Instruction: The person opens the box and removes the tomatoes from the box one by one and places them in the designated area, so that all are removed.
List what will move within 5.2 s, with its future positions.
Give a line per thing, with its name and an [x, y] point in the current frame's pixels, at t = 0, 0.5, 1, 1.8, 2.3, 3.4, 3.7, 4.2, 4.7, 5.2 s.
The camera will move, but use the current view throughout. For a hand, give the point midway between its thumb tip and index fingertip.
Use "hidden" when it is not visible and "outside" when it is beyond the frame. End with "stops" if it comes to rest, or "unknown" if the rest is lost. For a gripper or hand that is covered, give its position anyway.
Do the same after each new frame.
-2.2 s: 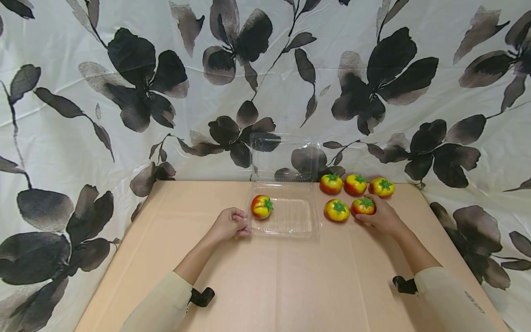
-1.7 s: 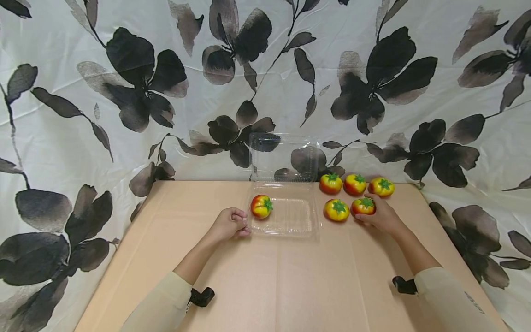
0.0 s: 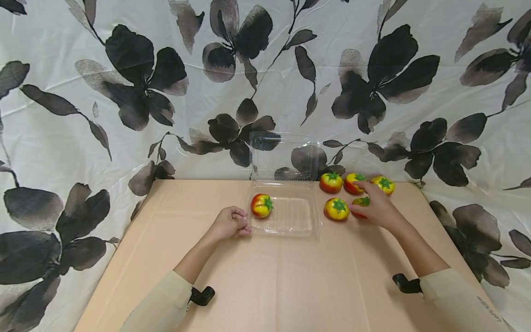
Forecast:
right hand: [351, 195] [325, 196] [301, 201] [271, 203] [261, 203] [255, 205] [255, 205] [256, 205] [259, 205] [265, 202]

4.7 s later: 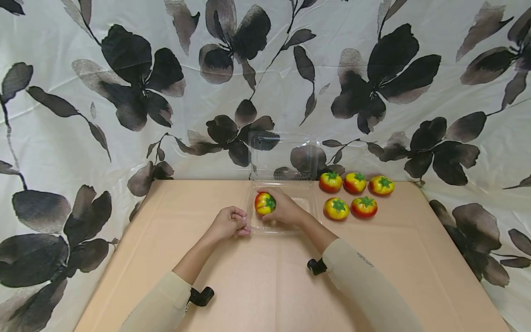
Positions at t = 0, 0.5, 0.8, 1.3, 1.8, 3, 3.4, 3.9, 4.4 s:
red and yellow tomato: [265, 204] [271, 202] [276, 201] [290, 200] [306, 199] [357, 189] [374, 188] [389, 191] [396, 199]
right hand: [258, 206] [265, 203] [270, 202] [284, 201] [299, 199] [353, 188] [369, 186] [385, 189] [392, 197]

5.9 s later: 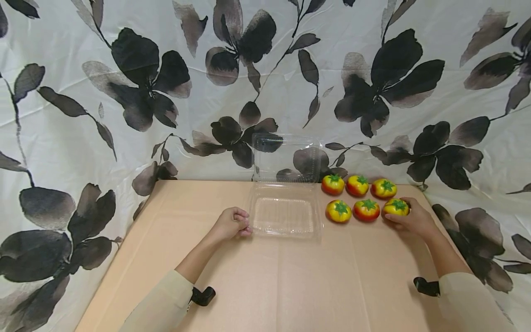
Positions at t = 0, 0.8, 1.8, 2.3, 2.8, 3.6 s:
left hand: [246, 222] [247, 222] [247, 222] [247, 221] [248, 219] [227, 209]
right hand: [396, 207] [397, 208] [397, 209] [399, 208] [402, 203] [389, 187]

